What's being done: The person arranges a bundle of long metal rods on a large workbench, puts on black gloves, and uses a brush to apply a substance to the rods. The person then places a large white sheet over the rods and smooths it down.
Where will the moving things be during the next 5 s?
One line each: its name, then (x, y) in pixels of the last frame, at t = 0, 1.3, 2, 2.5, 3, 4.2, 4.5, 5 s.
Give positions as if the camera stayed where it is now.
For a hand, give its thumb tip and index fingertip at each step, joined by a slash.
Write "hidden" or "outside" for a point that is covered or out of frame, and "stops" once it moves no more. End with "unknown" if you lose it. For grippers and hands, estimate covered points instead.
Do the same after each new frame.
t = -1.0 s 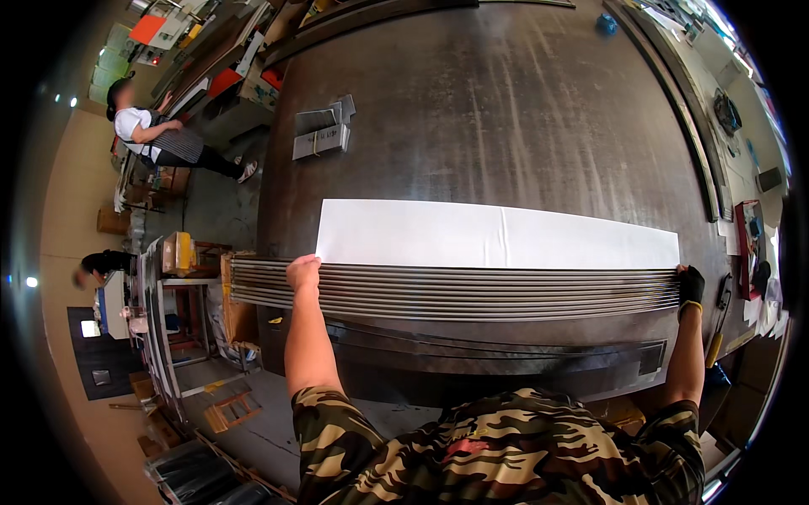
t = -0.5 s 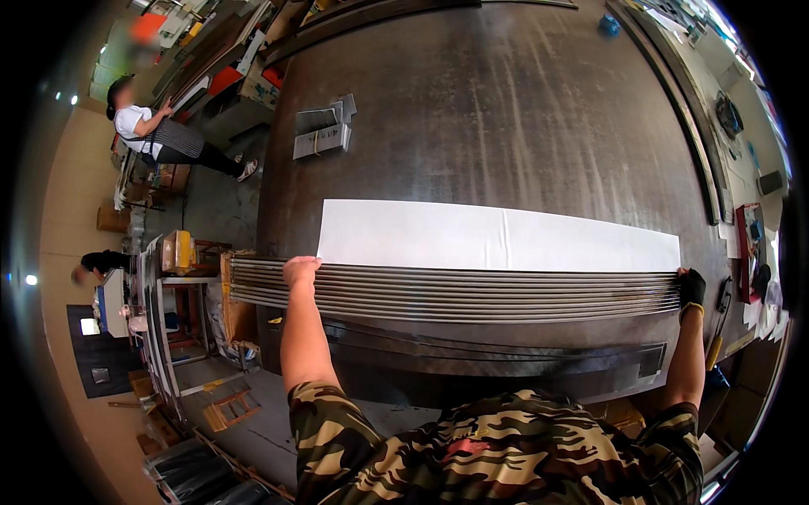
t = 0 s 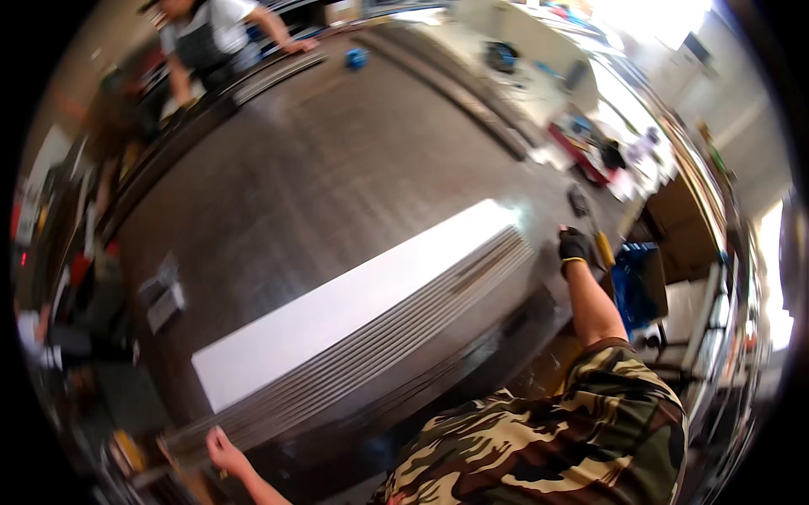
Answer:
long white sheet with dark backing: (436, 385) (436, 385) (436, 385) (436, 385) (392, 395) (353, 429) (373, 390) (364, 388)
left hand: (226, 425)/(223, 424) (310, 369)/(287, 358) (350, 416)/(328, 400) (359, 431)/(337, 409) (365, 461)/(338, 435) outside/(228, 495) (245, 474)/(238, 446) (231, 446)/(229, 428)
right hand: (562, 230)/(566, 235) (522, 234)/(516, 232) (545, 278)/(546, 264) (537, 325)/(535, 299) (540, 331)/(531, 300) (510, 409)/(501, 393) (502, 372)/(490, 354) (563, 361)/(558, 362)

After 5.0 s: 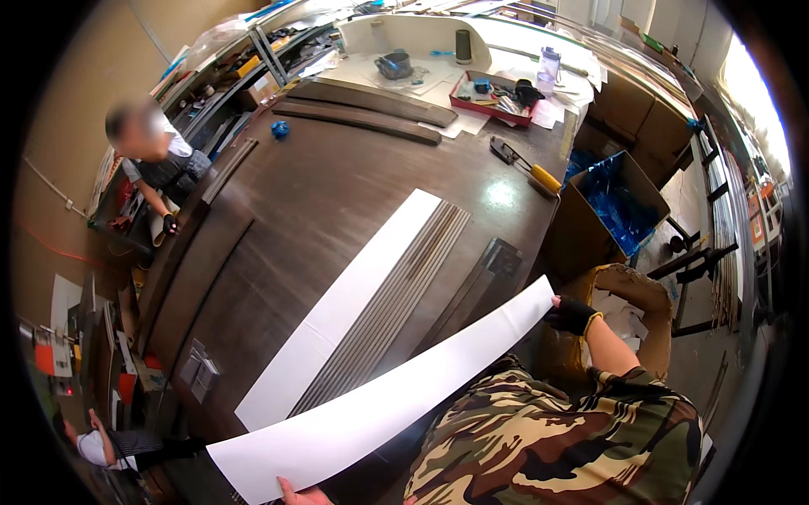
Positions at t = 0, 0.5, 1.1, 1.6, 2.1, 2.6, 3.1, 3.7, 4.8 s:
long white sheet with dark backing: (392, 401) (372, 340) (366, 319) (361, 328) (359, 326) (354, 326) (355, 325) (349, 330) (351, 319)
left hand: (278, 478)/(275, 465) (260, 484)/(246, 477) (273, 440)/(268, 439) (266, 454)/(254, 461) (259, 453)/(247, 461) (263, 453)/(254, 456) (270, 453)/(266, 455) (275, 452)/(271, 456) (323, 393)/(306, 385)
right hand: (555, 298)/(553, 301) (514, 199)/(511, 199) (448, 186)/(457, 185) (459, 203)/(456, 200) (458, 206)/(455, 204) (458, 201)/(462, 204) (462, 194)/(468, 195) (461, 192)/(469, 193) (417, 262)/(408, 245)

